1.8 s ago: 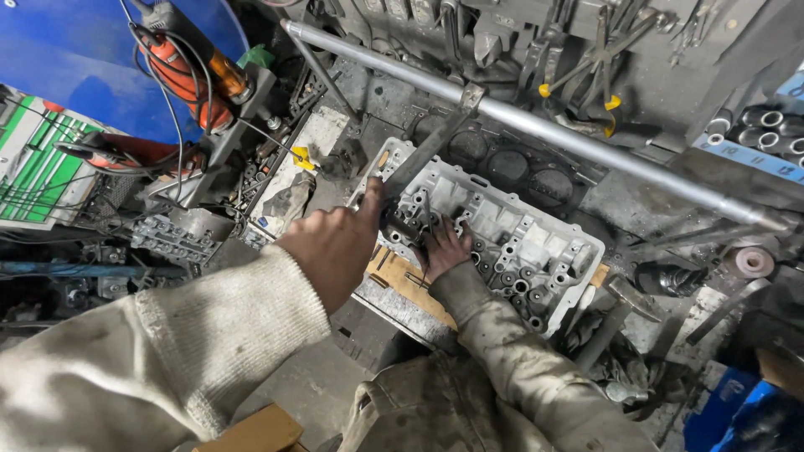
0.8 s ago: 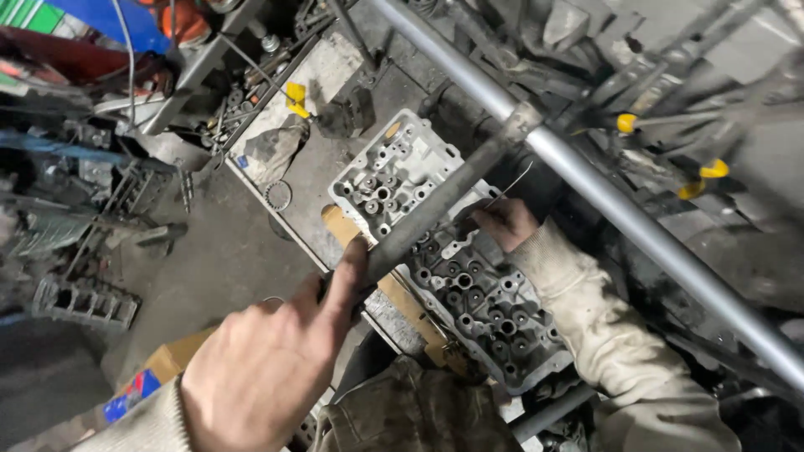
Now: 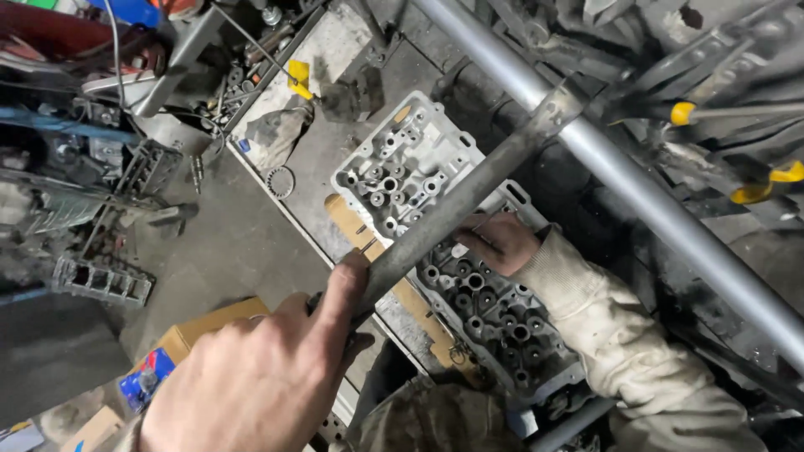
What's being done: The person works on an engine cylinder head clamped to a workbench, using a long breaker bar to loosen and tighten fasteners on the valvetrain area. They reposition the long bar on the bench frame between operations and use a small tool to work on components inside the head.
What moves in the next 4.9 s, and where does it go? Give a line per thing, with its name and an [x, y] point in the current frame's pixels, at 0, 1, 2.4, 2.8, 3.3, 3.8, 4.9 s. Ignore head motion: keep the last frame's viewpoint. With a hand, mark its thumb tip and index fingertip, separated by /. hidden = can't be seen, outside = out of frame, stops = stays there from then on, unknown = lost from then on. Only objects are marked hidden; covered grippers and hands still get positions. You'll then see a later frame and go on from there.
left hand: [297, 340]/[338, 256] [327, 347]/[336, 261] [330, 346]/[342, 258] [331, 339]/[343, 257] [343, 346]/[341, 262] [330, 341]/[348, 265] [327, 344]/[365, 245]
right hand: [461, 236]/[451, 226] [442, 236]/[436, 228] [442, 248]/[433, 234] [441, 248]/[433, 234] [442, 252]/[434, 238] [448, 243]/[439, 238] [449, 240]/[438, 220]

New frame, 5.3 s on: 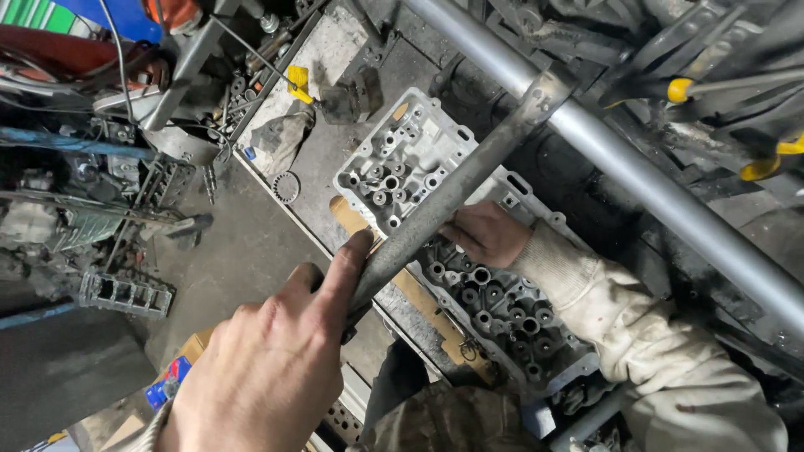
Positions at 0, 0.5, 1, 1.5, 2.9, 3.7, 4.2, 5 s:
long steel lever bar (valve spring compressor): [417, 229] [419, 222] [420, 222] [423, 221] [424, 212] [419, 215] [420, 215] [425, 199]
thin metal pick tool: hidden hidden hidden hidden [431, 234] [435, 229] [436, 230] [455, 223]
left hand: [320, 322]/[343, 243] [309, 323]/[344, 233] [310, 321]/[345, 237] [309, 322]/[344, 238] [301, 312]/[341, 212] [311, 308]/[336, 205] [319, 307]/[332, 222] [326, 285]/[318, 236]

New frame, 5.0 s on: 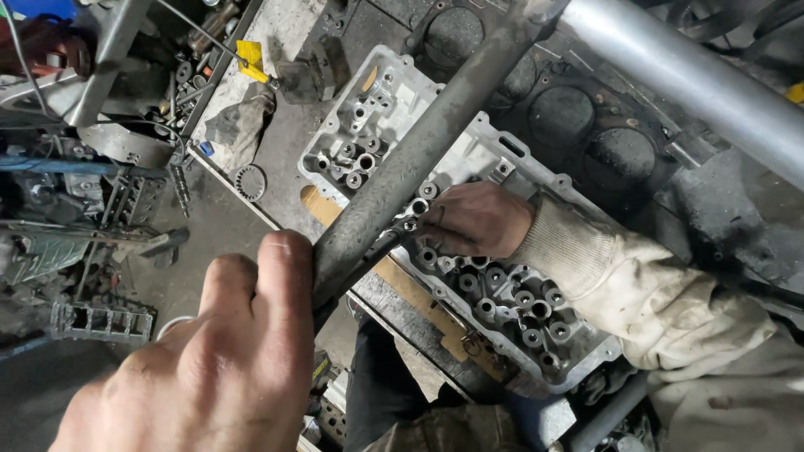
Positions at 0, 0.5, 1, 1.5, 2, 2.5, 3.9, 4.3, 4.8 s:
long steel lever bar (valve spring compressor): [383, 195] [398, 207] [394, 199] [392, 207] [367, 269] [347, 275] [404, 404] [424, 418] [430, 405]
thin metal pick tool: [433, 221] [436, 227] [438, 232] [431, 219] outside [470, 227] [597, 369] [465, 286] [453, 330]
left hand: [264, 313]/[250, 252] [275, 329]/[261, 260] [285, 305]/[253, 249] [272, 323]/[245, 261] [271, 365]/[243, 304] [250, 413]/[224, 354] outside/[271, 426] outside outside/[303, 408]
right hand: [424, 240]/[423, 230] [433, 247]/[419, 229] [429, 238]/[424, 225] [433, 233]/[433, 225] [650, 420]/[685, 386] [478, 187]/[462, 81] [505, 368]/[546, 353] [419, 325]/[457, 295] [436, 319]/[446, 299]

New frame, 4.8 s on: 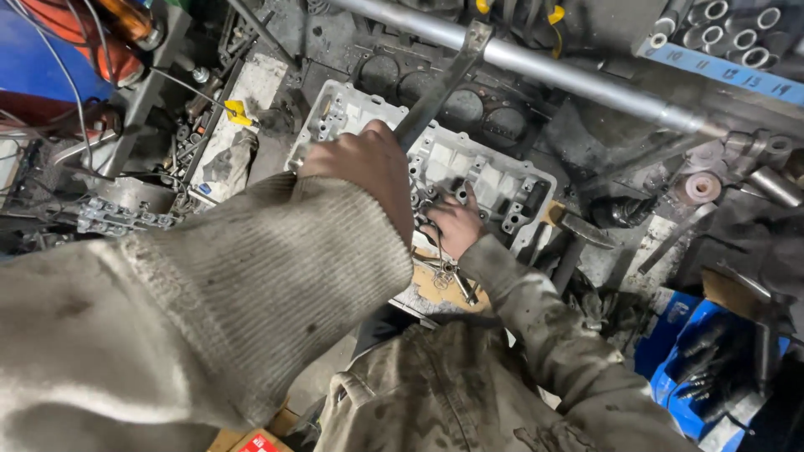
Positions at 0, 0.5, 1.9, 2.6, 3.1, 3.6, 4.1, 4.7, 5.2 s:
long steel lever bar (valve spring compressor): [412, 128] [402, 131] [401, 124] [399, 134] [401, 134] [410, 139] [418, 150] [425, 162] [419, 122]
thin metal pick tool: [437, 239] [436, 240] [456, 158] [454, 157] [457, 163] hidden hidden hidden hidden
left hand: [382, 194]/[352, 156] [375, 217]/[341, 168] [368, 209]/[335, 156] [374, 210]/[336, 163] [383, 227]/[348, 176] [378, 210]/[349, 181] [383, 196]/[366, 191] [378, 249]/[384, 187] [425, 234]/[392, 185]
right hand: [423, 231]/[427, 218] [418, 233]/[427, 218] [442, 200]/[452, 181] [450, 197]/[448, 173] [450, 199]/[448, 171] [400, 256]/[392, 247] [419, 277]/[412, 255] [411, 280]/[421, 234] [403, 267]/[405, 241]

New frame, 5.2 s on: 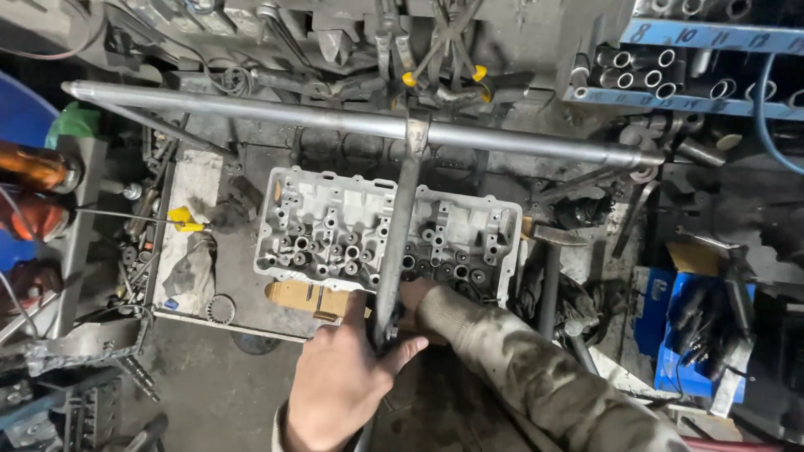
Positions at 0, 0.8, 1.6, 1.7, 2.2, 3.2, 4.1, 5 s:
long steel lever bar (valve spring compressor): [389, 276] [409, 294] [412, 279] stops
thin metal pick tool: hidden [481, 287] [510, 268] [511, 275] [509, 293] [511, 304] [445, 288] [520, 299]
valve spring with retainer: [428, 235] [428, 235] [428, 230] [419, 232] [408, 283] hidden hidden hidden
left hand: [420, 343]/[371, 290] [405, 323]/[381, 299] [427, 244]/[431, 218] [420, 246]/[420, 223] [406, 293]/[409, 273] [391, 288]/[410, 276] [415, 298]/[421, 290] [400, 306]/[399, 296]
right hand: [399, 325]/[394, 296] [458, 293]/[462, 285] [487, 282]/[487, 276] [488, 286]/[488, 281] [485, 303]/[483, 297] [489, 311]/[488, 307] [431, 297]/[428, 297] [501, 296]/[486, 289]

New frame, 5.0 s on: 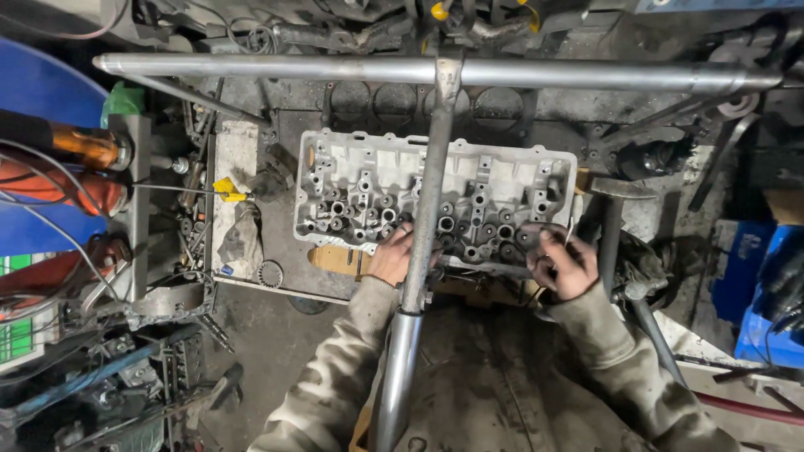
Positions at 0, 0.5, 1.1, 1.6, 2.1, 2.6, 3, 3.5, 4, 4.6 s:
long steel lever bar (valve spring compressor): [417, 270] [417, 270] [417, 270] [385, 335] [408, 398] [381, 274] [381, 273] [427, 268] [413, 269] [407, 267]
thin metal pick tool: [567, 239] [598, 251] [545, 274] [433, 295] [422, 292] hidden hidden hidden hidden hidden
left hand: [435, 255]/[433, 245] [433, 250]/[446, 237] [358, 413]/[347, 367] outside outside [412, 408]/[357, 364] [411, 298]/[365, 271] [411, 310]/[377, 267] [412, 293]/[364, 266] [415, 273]/[374, 253]
right hand: [544, 236]/[527, 230] [575, 250]/[561, 247] [522, 274]/[518, 260] [416, 311]/[430, 293] [420, 301]/[430, 277] [426, 288]/[432, 268] [427, 269]/[443, 254] [434, 254]/[462, 230] [421, 257]/[444, 234] [436, 261]/[442, 242]

